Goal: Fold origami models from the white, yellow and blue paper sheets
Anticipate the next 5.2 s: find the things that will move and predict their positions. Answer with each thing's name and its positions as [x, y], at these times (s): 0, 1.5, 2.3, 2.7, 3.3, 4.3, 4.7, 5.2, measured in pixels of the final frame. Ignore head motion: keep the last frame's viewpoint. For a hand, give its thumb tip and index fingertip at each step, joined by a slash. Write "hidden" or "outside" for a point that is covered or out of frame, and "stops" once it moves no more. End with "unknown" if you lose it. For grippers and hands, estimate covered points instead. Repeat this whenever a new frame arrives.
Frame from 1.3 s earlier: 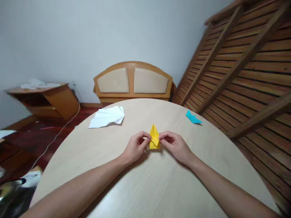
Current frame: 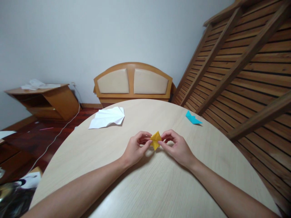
left hand: [152, 141]/[151, 137] [150, 141]/[155, 136] [151, 139]/[155, 140] [153, 142]/[154, 143] [153, 141]/[154, 144] [154, 141]/[154, 139] [153, 145]/[152, 142] [154, 147]/[154, 141]
right hand: [158, 141]/[160, 139] [161, 141]/[156, 137] [159, 140]/[158, 140] [158, 142]/[156, 143] [157, 141]/[157, 144] [156, 142]/[156, 133] [153, 149]/[154, 134] [154, 148]/[153, 135]

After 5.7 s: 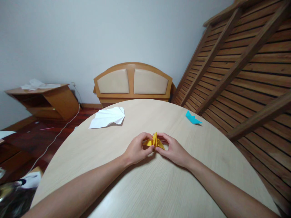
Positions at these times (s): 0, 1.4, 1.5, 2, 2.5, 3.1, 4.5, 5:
yellow origami model: [156, 142] [154, 144] [154, 143] [154, 142] [154, 141] [154, 141] [157, 155] [158, 156]
right hand: [155, 148]/[152, 135] [157, 143]/[154, 138] [158, 142]/[155, 137] [159, 143]/[158, 134] [160, 139]/[160, 137] [161, 140]/[160, 139] [160, 141]/[157, 142] [158, 145]/[157, 144]

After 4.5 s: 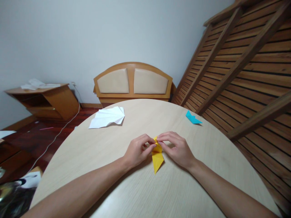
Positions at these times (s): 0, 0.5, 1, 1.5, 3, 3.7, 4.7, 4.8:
yellow origami model: [157, 155] [158, 157] [158, 158] [158, 157] [156, 155] [183, 125] [199, 126] [198, 126]
left hand: [155, 144]/[155, 145] [156, 147]/[155, 139] [155, 146]/[156, 145] [154, 145]/[155, 146] [152, 142]/[153, 144] [149, 144]/[150, 142] stops
right hand: [160, 141]/[157, 142] [158, 145]/[158, 144] [158, 144]/[158, 142] [159, 143]/[158, 143] [160, 139]/[160, 135] [190, 118]/[194, 114] [205, 121]/[209, 119] [204, 121]/[208, 119]

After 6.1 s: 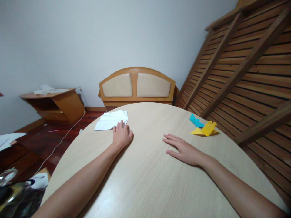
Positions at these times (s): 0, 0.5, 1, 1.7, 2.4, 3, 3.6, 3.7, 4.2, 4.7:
creased white paper sheet: [112, 120] [131, 127] [153, 149] [161, 160] [157, 155] [149, 142] [149, 137] stops
left hand: [130, 131]/[128, 128] [150, 144]/[150, 139] [151, 147]/[152, 134] [159, 159]/[157, 142] [149, 143]/[147, 131] [153, 148]/[154, 140] [152, 154]/[157, 145] [152, 151]/[156, 146] [153, 146]/[154, 146] [151, 149]/[154, 142]
right hand: [166, 152]/[162, 140] [166, 151]/[161, 139] [168, 153]/[162, 147] [161, 153]/[160, 138] [166, 156]/[165, 138] [162, 171]/[156, 144] [166, 149]/[160, 144] [166, 148]/[161, 145] [165, 143]/[164, 145] [164, 144]/[166, 145]

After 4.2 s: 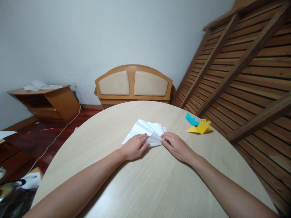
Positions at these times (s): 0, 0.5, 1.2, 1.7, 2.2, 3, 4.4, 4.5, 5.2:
creased white paper sheet: [146, 133] [147, 134] [147, 133] [150, 133] [150, 133] [154, 137] stops
left hand: [150, 144]/[151, 144] [147, 147]/[150, 140] [148, 146]/[153, 145] [147, 144]/[150, 143] [146, 144]/[150, 145] [150, 152]/[154, 143] [152, 155]/[157, 145] stops
right hand: [161, 140]/[161, 142] [160, 142]/[162, 143] [158, 152]/[153, 144] [161, 157]/[155, 148] [161, 149]/[154, 148] [164, 154]/[158, 154] [160, 145]/[156, 144] [160, 146]/[156, 145] [156, 152]/[155, 148]

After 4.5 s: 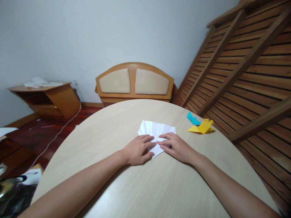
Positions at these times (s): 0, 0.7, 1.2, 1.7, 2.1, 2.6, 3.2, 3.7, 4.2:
left hand: [153, 155]/[158, 144] [152, 155]/[156, 143] [155, 155]/[157, 145] [153, 147]/[155, 146] [154, 151]/[152, 151] [151, 150]/[154, 146] [152, 149]/[155, 147] [154, 156]/[156, 146] [152, 161]/[155, 144]
right hand: [161, 146]/[156, 144] [156, 152]/[155, 147] [159, 147]/[154, 147] [159, 144]/[156, 144] [158, 148]/[155, 149] [158, 157]/[155, 158] [159, 157]/[155, 159] [157, 154]/[162, 155] [157, 157]/[160, 150]

